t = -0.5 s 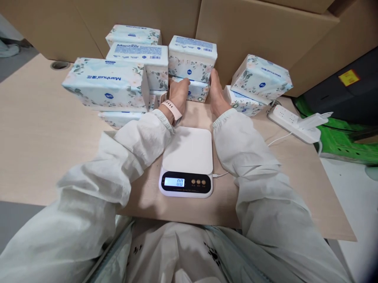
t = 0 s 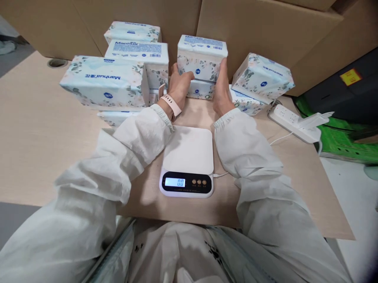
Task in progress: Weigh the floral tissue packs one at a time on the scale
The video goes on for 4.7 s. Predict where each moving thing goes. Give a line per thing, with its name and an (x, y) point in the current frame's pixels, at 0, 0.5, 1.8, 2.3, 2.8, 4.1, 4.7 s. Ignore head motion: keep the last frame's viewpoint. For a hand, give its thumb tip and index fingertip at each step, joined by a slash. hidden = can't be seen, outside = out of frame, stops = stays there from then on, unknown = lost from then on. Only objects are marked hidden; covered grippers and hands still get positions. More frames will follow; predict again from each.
floral tissue pack: (201, 58) (200, 129) (194, 146) stops
left hand: (193, 71)/(187, 63) (165, 156)/(166, 140) (140, 156)/(146, 149) (138, 155)/(144, 153) (136, 154)/(141, 156) (133, 157)/(139, 157) (139, 162)/(144, 141)

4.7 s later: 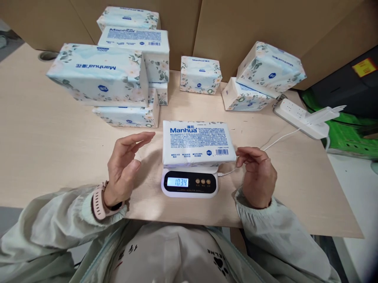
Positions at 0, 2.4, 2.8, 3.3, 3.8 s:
floral tissue pack: (200, 75) (216, 78) (200, 142) stops
right hand: (266, 155)/(238, 150) (258, 120)/(250, 82) (237, 164)/(232, 135) (261, 156)/(252, 132) (273, 161)/(257, 131)

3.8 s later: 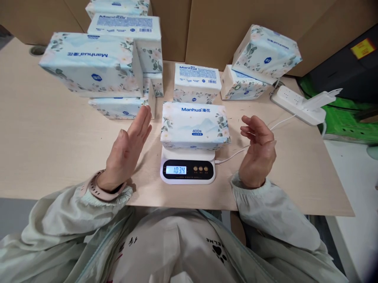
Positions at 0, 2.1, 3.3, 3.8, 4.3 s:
floral tissue pack: (195, 125) (207, 57) (193, 34) stops
floral tissue pack: (267, 53) (267, 53) (261, 57) (265, 44) (196, 129)
left hand: (121, 129)/(152, 107) (185, 78)/(187, 80) unknown
right hand: (266, 143)/(251, 117) (219, 88)/(228, 82) (293, 62)/(259, 64) (282, 108)/(260, 75) (222, 152)/(209, 127)

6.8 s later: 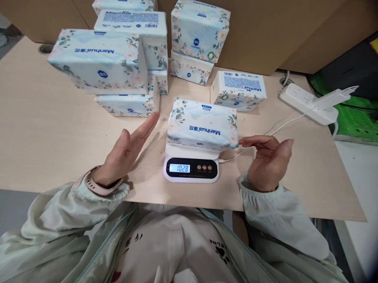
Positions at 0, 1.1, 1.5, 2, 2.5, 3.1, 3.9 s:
floral tissue pack: (203, 124) (195, 77) (204, 84) (200, 85) stops
floral tissue pack: (238, 90) (238, 90) (238, 90) (262, 84) (311, 72) (208, 52) (208, 52)
left hand: (124, 126)/(161, 114) (177, 78)/(174, 62) (195, 82)/(184, 67) unknown
right hand: (298, 138)/(245, 142) (200, 87)/(214, 59) (209, 93)/(215, 81) unknown

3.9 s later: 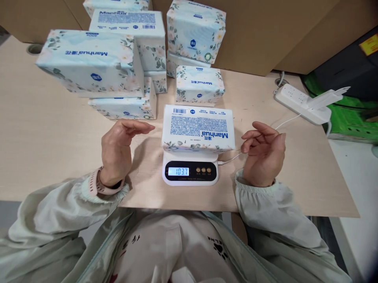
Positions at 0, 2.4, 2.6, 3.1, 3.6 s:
floral tissue pack: (92, 63) (159, 95) (185, 128) (188, 124) (188, 124)
left hand: (121, 120)/(144, 127) (91, 136)/(125, 84) (146, 145)/(154, 110) (123, 126)/(144, 121) (121, 123)/(143, 129)
right hand: (286, 131)/(251, 126) (222, 134)/(214, 93) (232, 156)/(226, 126) (274, 128)/(241, 131) (267, 130)/(235, 138)

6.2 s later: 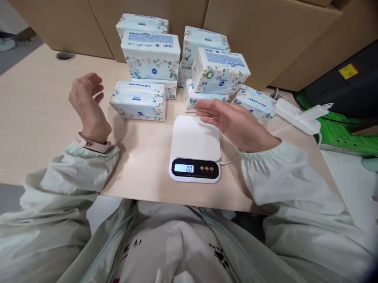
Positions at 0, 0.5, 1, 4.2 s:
floral tissue pack: (139, 101) (162, 89) (204, 124) (204, 124)
left hand: (89, 72)/(95, 81) (111, 99)/(131, 91) (153, 120)/(164, 118) (195, 66)/(203, 55)
right hand: (208, 97)/(200, 105) (216, 114)/(206, 95) (260, 130)/(243, 128) (254, 92)/(257, 68)

